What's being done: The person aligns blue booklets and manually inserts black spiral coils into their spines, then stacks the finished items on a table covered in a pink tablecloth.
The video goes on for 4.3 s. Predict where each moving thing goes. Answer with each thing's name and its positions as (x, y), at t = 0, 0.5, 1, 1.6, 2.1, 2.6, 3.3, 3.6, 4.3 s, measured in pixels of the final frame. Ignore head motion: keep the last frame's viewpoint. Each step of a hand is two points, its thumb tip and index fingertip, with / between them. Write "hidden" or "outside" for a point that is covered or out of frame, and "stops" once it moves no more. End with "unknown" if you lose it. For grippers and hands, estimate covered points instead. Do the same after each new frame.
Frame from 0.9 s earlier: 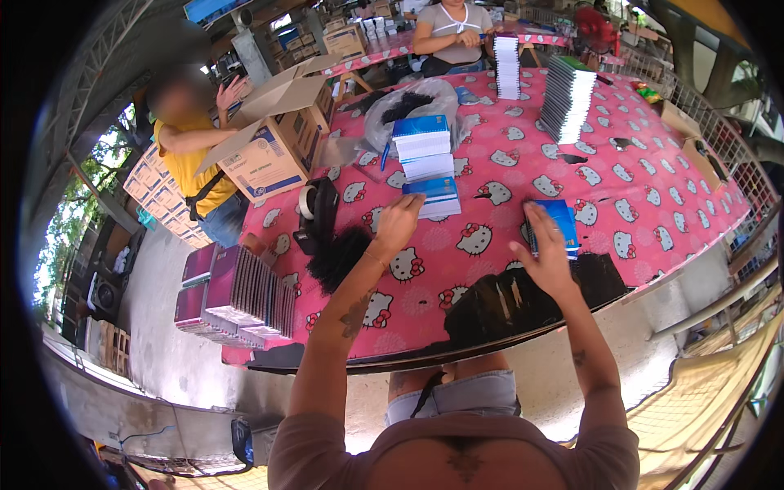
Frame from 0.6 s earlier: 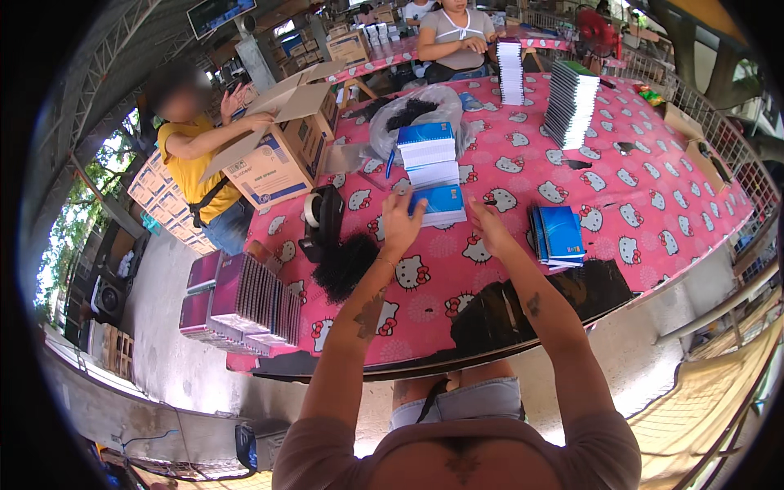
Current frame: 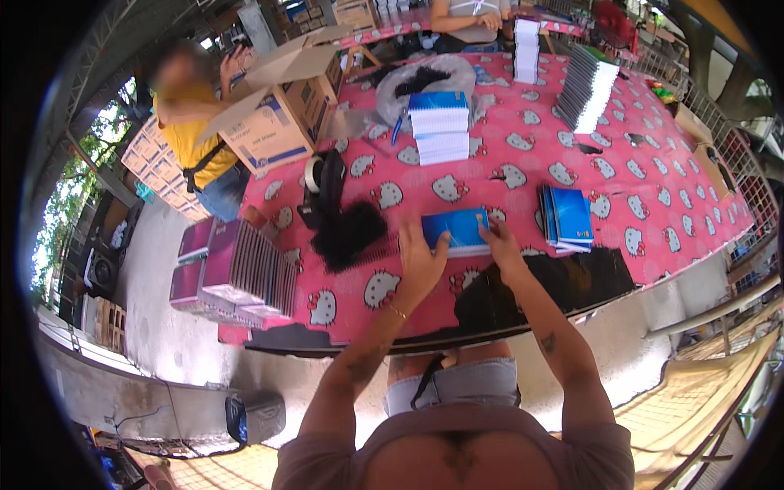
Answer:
single blue booklet: hidden (463, 291) (463, 305) (444, 300) (441, 303) (444, 296) (443, 298) (444, 299) (446, 308)
black spiral coil: hidden hidden hidden (356, 258) (355, 279) (374, 303) (378, 296) (375, 291) (387, 302)
left hand: (447, 235)/(428, 218) (425, 224)/(434, 210) (386, 152)/(378, 148) (370, 247)/(370, 233) (360, 280)/(361, 265) (395, 303)/(394, 292) (407, 298)/(405, 286) (424, 298)/(413, 272) (425, 311)/(420, 299)
right hand: (483, 226)/(487, 219) (477, 293)/(482, 282) (474, 311)/(480, 302) (460, 302)/(457, 291) (455, 307)/(449, 291) (456, 302)/(452, 290) (457, 301)/(452, 289) (457, 300)/(454, 288) (461, 308)/(455, 296)

